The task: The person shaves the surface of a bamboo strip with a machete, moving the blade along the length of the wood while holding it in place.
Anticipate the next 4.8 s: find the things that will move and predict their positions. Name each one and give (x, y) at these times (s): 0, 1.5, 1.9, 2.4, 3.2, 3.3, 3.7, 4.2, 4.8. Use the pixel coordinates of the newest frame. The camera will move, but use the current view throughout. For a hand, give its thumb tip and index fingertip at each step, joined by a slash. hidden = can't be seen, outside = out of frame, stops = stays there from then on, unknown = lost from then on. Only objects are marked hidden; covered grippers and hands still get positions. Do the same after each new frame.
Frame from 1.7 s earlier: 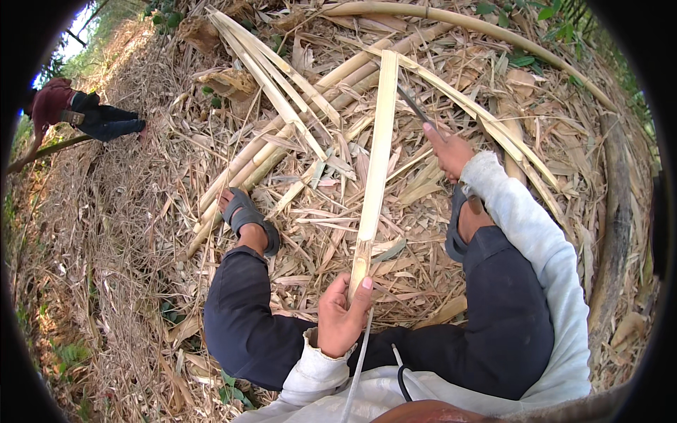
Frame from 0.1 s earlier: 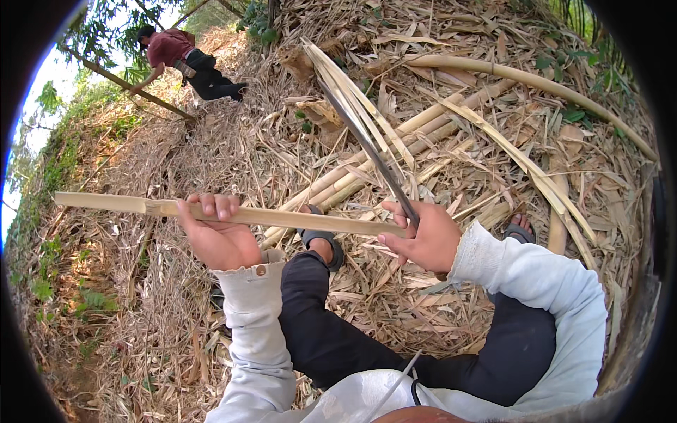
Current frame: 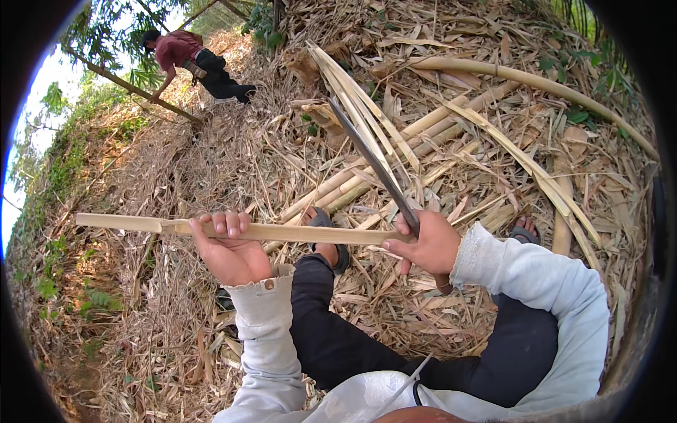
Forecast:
flat pale bamboo strip: (257, 232) (373, 225) (405, 226) (421, 226) (390, 213) (390, 213) (385, 219) (390, 220) (375, 216)
machete with wooden handle: (389, 185) (417, 174) (441, 174) (469, 164) (385, 277) (385, 279) (386, 273) (400, 267) (400, 246)
left hand: (189, 221)/(206, 220) (369, 241)/(383, 255) (387, 253)/(406, 267) (384, 271)/(403, 302) (371, 264)/(387, 257) (372, 263)/(388, 258) (374, 265)/(391, 266) (384, 268)/(395, 264) (371, 263)/(386, 273)
right hand: (388, 245)/(410, 235) (425, 201)/(436, 209) (421, 193)/(425, 202) (444, 168)/(441, 173) (400, 292)/(416, 256) (401, 295)/(416, 258) (402, 287)/(416, 245) (417, 276)/(428, 231) (419, 259)/(444, 233)

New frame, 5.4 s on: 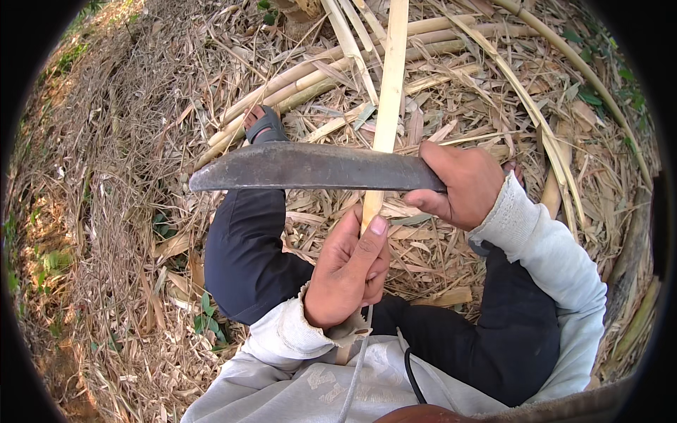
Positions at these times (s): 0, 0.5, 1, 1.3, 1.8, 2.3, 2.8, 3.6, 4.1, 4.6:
flat pale bamboo strip: (386, 127) (375, 158) (377, 134) (340, 87) (421, 82) (399, 114) (398, 135) (415, 128) (430, 122) (421, 147)
machete with wooden handle: (365, 170) (386, 137) (375, 202) (372, 165) (357, 221) (374, 239) (422, 93) (409, 183) (407, 186) (434, 120)
left hand: (377, 218)/(388, 226) (372, 216)/(379, 232) (376, 222)/(389, 217) (330, 186)/(350, 196) (355, 210)/(370, 217) (363, 206)/(387, 228) (367, 213)/(385, 243) (377, 217)/(394, 246) (386, 228)/(398, 260) (383, 231)/(394, 261)
right hand: (398, 219)/(429, 173) (407, 193)/(440, 164) (405, 215)/(436, 181) (404, 197)/(422, 172) (391, 245)/(400, 182) (386, 260)/(425, 202) (437, 146)/(472, 136) (430, 179)/(465, 143) (433, 197)/(467, 156) (462, 124)/(482, 123)

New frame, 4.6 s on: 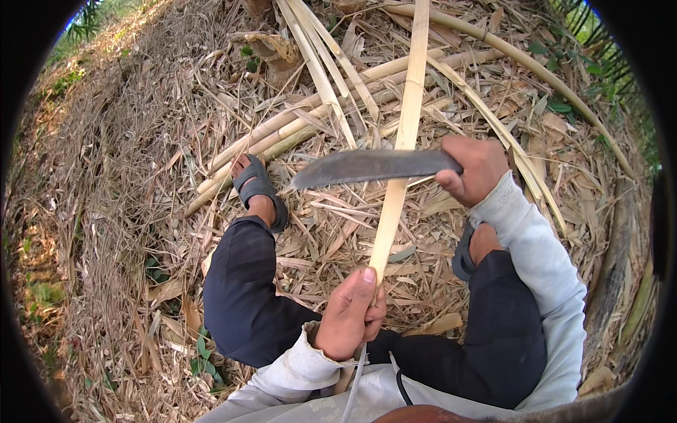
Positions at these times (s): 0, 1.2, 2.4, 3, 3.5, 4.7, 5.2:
flat pale bamboo strip: (397, 190) (410, 163) (414, 191) (423, 172) (396, 158) (419, 166) (410, 178)
machete with wooden handle: (407, 163) (458, 78) (513, 106) (509, 105) (382, 217) (389, 217) (432, 143)
left hand: (367, 271)/(380, 297) (369, 271)/(381, 295) (354, 304)/(356, 302) (386, 246)/(395, 265) (358, 243)/(372, 273) (369, 269)/(375, 300) (372, 265)/(377, 295)
right hand: (433, 165)/(453, 159) (474, 100)/(473, 135) (479, 122)/(476, 142) (477, 121)/(470, 133) (399, 220)/(426, 176) (409, 232)/(442, 195) (451, 160)/(471, 159)

